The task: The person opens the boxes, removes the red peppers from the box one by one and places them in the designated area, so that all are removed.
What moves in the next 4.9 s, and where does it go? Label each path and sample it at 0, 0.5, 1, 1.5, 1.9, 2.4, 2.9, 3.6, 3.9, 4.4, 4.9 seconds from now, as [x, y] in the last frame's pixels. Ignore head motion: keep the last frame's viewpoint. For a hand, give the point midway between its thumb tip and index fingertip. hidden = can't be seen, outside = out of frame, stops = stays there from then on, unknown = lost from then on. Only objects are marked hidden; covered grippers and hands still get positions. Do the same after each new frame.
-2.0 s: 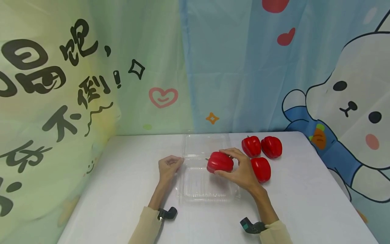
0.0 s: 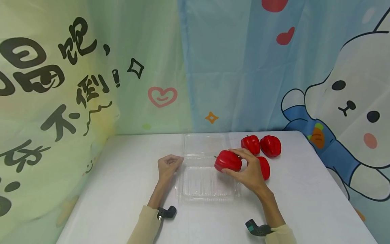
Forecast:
red bell pepper: [228, 161] [232, 161] [236, 160] [239, 160] [242, 159] [247, 159] [250, 159] [255, 158] [257, 158] [261, 158] [266, 157]
right hand: [233, 159] [236, 158] [242, 157] [245, 157] [248, 157] [252, 157] [256, 156] [261, 154] [263, 154] [267, 153] [273, 152]

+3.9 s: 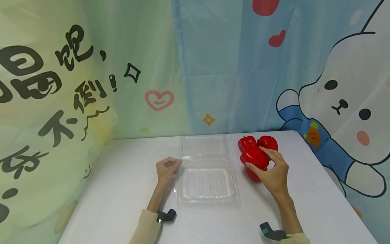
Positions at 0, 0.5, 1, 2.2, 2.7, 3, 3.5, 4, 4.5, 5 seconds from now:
red bell pepper: [254, 158] [258, 158] [263, 157] [274, 157] [277, 159] [279, 160] [280, 162] [280, 163] [280, 166] [280, 168]
right hand: [260, 154] [263, 153] [269, 152] [281, 153] [285, 154] [286, 154] [287, 156] [287, 156] [288, 160] [287, 162]

